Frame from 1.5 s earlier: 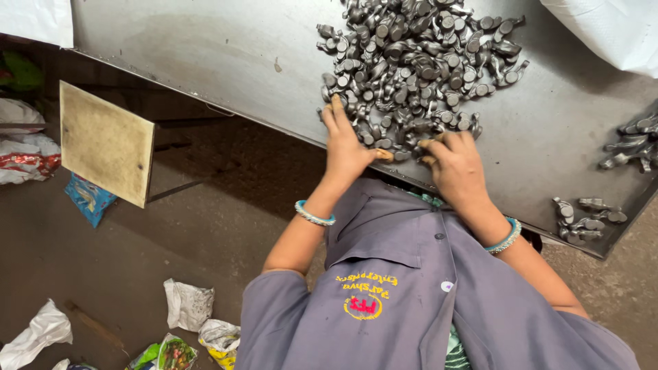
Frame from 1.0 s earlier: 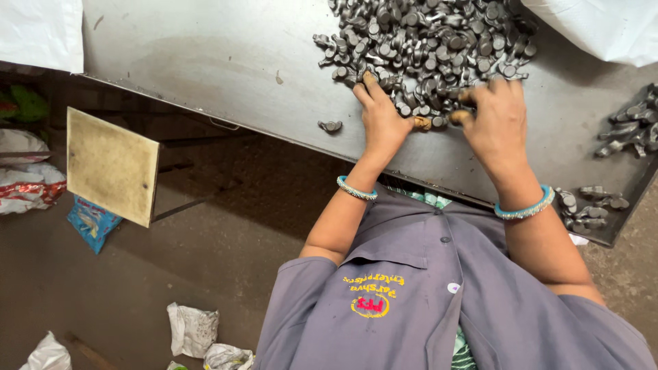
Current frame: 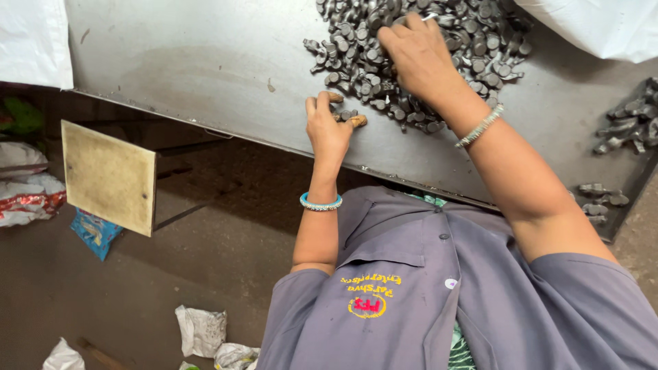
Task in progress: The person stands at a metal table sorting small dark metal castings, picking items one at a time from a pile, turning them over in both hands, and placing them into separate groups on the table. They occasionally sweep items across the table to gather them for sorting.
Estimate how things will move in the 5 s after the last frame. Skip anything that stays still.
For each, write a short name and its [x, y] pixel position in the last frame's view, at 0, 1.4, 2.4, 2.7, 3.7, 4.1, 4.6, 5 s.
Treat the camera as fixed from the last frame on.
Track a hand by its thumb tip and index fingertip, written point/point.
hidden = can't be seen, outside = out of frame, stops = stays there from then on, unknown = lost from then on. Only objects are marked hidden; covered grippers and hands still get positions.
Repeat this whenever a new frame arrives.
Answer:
dark metal casting: [345, 115] [372, 129] [385, 129] stops
dark metal casting: hidden [486, 125] [488, 153] [474, 169] hidden hidden hidden hidden
dark metal casting: hidden hidden hidden hidden hidden [417, 129] [463, 148] [525, 84]
left hand: [361, 118]/[337, 98] [387, 133]/[372, 121] [452, 133]/[462, 115] [439, 135]/[446, 118] [419, 108]/[426, 94] [433, 122]/[438, 117] [448, 141]/[458, 146] [428, 148]/[421, 127]
right hand: [400, 52]/[387, 43] [470, 132]/[504, 111] [503, 157]/[496, 137] [479, 167]/[476, 149] [517, 142]/[501, 130] [541, 111]/[542, 85] [480, 146]/[471, 137] [504, 117]/[524, 103]

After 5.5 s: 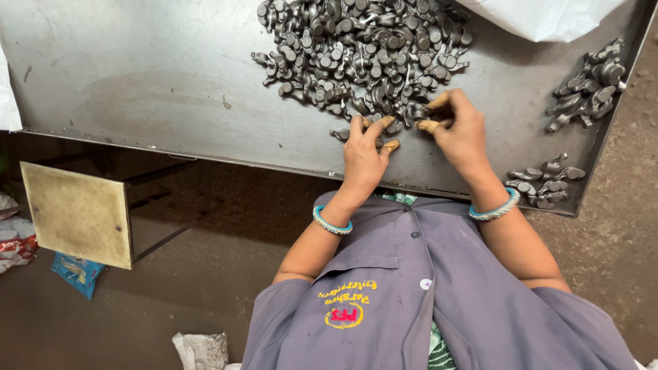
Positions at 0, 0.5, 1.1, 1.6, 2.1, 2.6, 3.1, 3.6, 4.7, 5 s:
dark metal casting: [424, 114] [457, 108] hidden hidden hidden hidden hidden hidden hidden hidden
dark metal casting: hidden hidden [444, 106] [434, 137] hidden hidden hidden hidden hidden hidden
dark metal casting: hidden hidden [419, 131] [419, 129] [420, 128] [449, 129] hidden hidden hidden hidden
dark metal casting: hidden hidden hidden hidden hidden hidden [418, 111] [426, 128] hidden hidden
left hand: [391, 145]/[389, 119] [402, 145]/[399, 125] [419, 146]/[412, 116] [419, 137]/[420, 130] [381, 126]/[381, 116] [385, 127]/[376, 105] [375, 124]/[370, 86] [377, 129]/[369, 99] [380, 135]/[382, 106] [395, 143]/[397, 118]
right hand: [422, 121]/[435, 107] [465, 102]/[471, 84] [436, 113]/[443, 94] [442, 133]/[440, 127] [415, 140]/[429, 118] [459, 120]/[445, 115] [412, 124]/[419, 101] [432, 127]/[442, 115] [421, 112]/[417, 87] [452, 141]/[442, 125]

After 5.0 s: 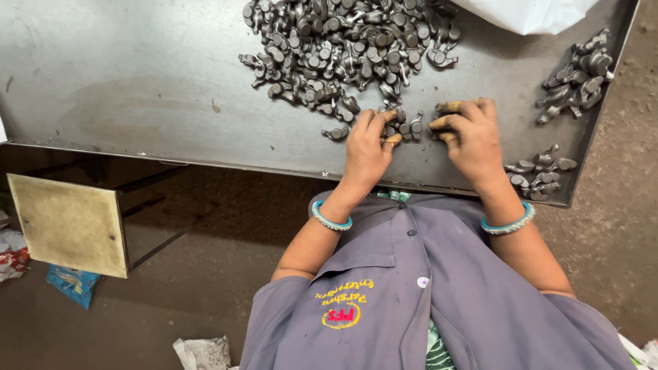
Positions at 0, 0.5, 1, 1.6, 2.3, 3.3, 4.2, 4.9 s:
dark metal casting: hidden hidden [435, 137] [434, 155] hidden hidden hidden hidden
dark metal casting: [442, 109] [448, 117] [448, 117] [448, 117] [463, 120] hidden hidden hidden
dark metal casting: hidden hidden hidden hidden hidden [438, 126] [472, 101] hidden
dark metal casting: hidden hidden hidden hidden hidden hidden [430, 120] [467, 125]
left hand: [387, 140]/[388, 115] [388, 141]/[384, 118] [421, 152]/[420, 119] [413, 151]/[421, 140] [405, 148]/[409, 133] [399, 146]/[380, 108] [410, 150]/[402, 122] [409, 146]/[403, 114]
right hand: [444, 136]/[434, 121] [441, 142]/[432, 137] [454, 131]/[460, 120] [448, 150]/[455, 143] [467, 123]/[477, 105] [434, 134]/[445, 120] [467, 114]/[472, 86] [472, 117]/[469, 107]

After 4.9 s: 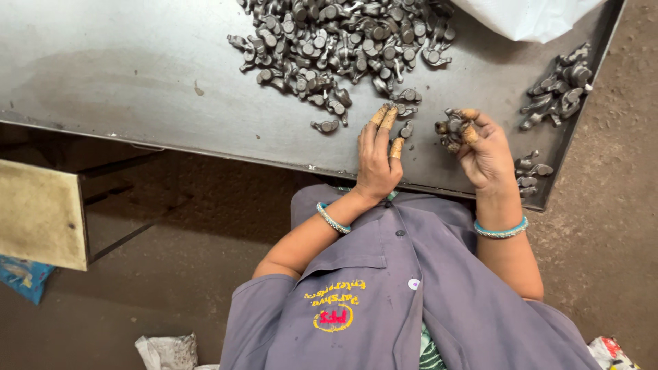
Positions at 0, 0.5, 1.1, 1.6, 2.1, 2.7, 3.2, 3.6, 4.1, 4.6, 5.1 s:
dark metal casting: [406, 131] [406, 131] [403, 130] [418, 132] [421, 130] hidden hidden hidden hidden hidden hidden
dark metal casting: [407, 96] [407, 96] [407, 96] [407, 96] [407, 96] [405, 95] [431, 113] [426, 135] hidden hidden hidden
dark metal casting: hidden hidden hidden hidden hidden [402, 141] [402, 141] [402, 141] [403, 146] [438, 138] [468, 84]
dark metal casting: hidden hidden hidden hidden hidden hidden hidden hidden [376, 125] [375, 124] [403, 131]
left hand: [396, 145]/[392, 112] [401, 147]/[401, 118] [390, 143]/[380, 112] [408, 144]/[402, 132] [402, 131]/[405, 128] [337, 147]/[326, 104] [364, 140]/[349, 90] [378, 135]/[364, 89] [369, 138]/[363, 90] [366, 137]/[366, 98] [399, 145]/[397, 108]
right hand: [457, 120]/[456, 110] [459, 118]/[458, 105] [425, 126]/[414, 114] [433, 133]/[444, 108] [429, 126]/[426, 117] [412, 105]/[419, 81] [439, 119]/[445, 104] [432, 129]/[430, 114] [409, 153]/[409, 138] [452, 133]/[439, 121] [457, 100]/[470, 77]

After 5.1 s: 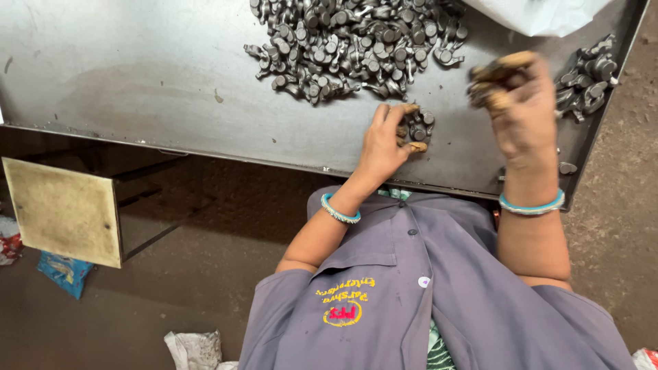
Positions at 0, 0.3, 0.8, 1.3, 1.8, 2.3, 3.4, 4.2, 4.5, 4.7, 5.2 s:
dark metal casting: [418, 132] [418, 129] [439, 125] [423, 140] hidden hidden hidden hidden hidden hidden hidden
dark metal casting: hidden [407, 109] [407, 109] [407, 109] [407, 109] [427, 108] hidden hidden hidden hidden hidden
dark metal casting: hidden hidden hidden hidden [418, 135] [418, 135] [418, 135] [459, 126] [492, 48] hidden hidden
dark metal casting: hidden hidden hidden hidden hidden hidden hidden [418, 113] [424, 115] [423, 114] [449, 122]
left hand: [415, 145]/[411, 108] [398, 139]/[388, 108] [419, 138]/[424, 120] [415, 127]/[416, 122] [372, 107]/[373, 99] [403, 128]/[390, 107] [386, 109]/[372, 61] [416, 135]/[407, 93] [408, 135]/[398, 100] [391, 131]/[380, 101] [409, 138]/[399, 109]
right hand: [472, 98]/[486, 75] [424, 123]/[425, 106] [452, 123]/[454, 110] [433, 133]/[432, 125] [452, 74]/[469, 55] [424, 101]/[437, 88] [436, 118]/[454, 96] [468, 117]/[456, 111] [465, 113]/[475, 89] [426, 131]/[426, 98] [456, 130]/[464, 110]

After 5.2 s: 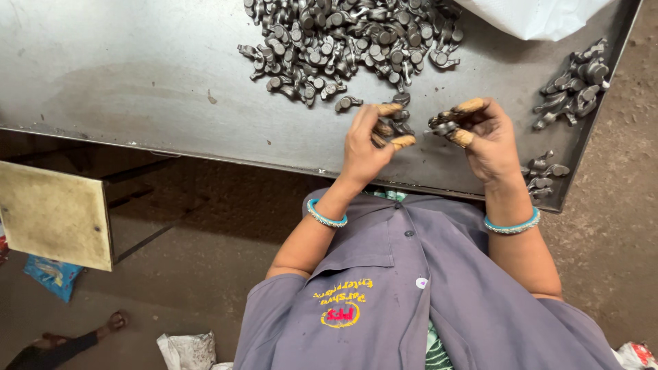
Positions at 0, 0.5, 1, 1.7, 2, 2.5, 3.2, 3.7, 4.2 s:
dark metal casting: [444, 123] [426, 142] hidden hidden hidden hidden hidden hidden hidden
dark metal casting: hidden hidden [401, 128] [445, 127] [431, 145] hidden hidden hidden hidden
dark metal casting: hidden [398, 114] [398, 114] [399, 114] [398, 116] [411, 125] [484, 55] hidden hidden
dark metal casting: [401, 99] [401, 99] [401, 99] [401, 99] [401, 99] [401, 99] [401, 99] [402, 104] [420, 123]
left hand: [404, 139]/[394, 110] [414, 145]/[411, 134] [372, 115]/[371, 108] [389, 119]/[381, 106] [385, 114]/[377, 108] [391, 115]/[390, 110] [343, 97]/[314, 77] [302, 111]/[260, 35] [314, 130]/[289, 79]
right hand: [451, 131]/[459, 111] [437, 138]/[433, 127] [427, 120]/[442, 90] [456, 124]/[444, 112] [437, 146]/[430, 133] [422, 136]/[418, 115] [468, 78]/[480, 54] [406, 113]/[401, 96] [433, 124]/[431, 111]

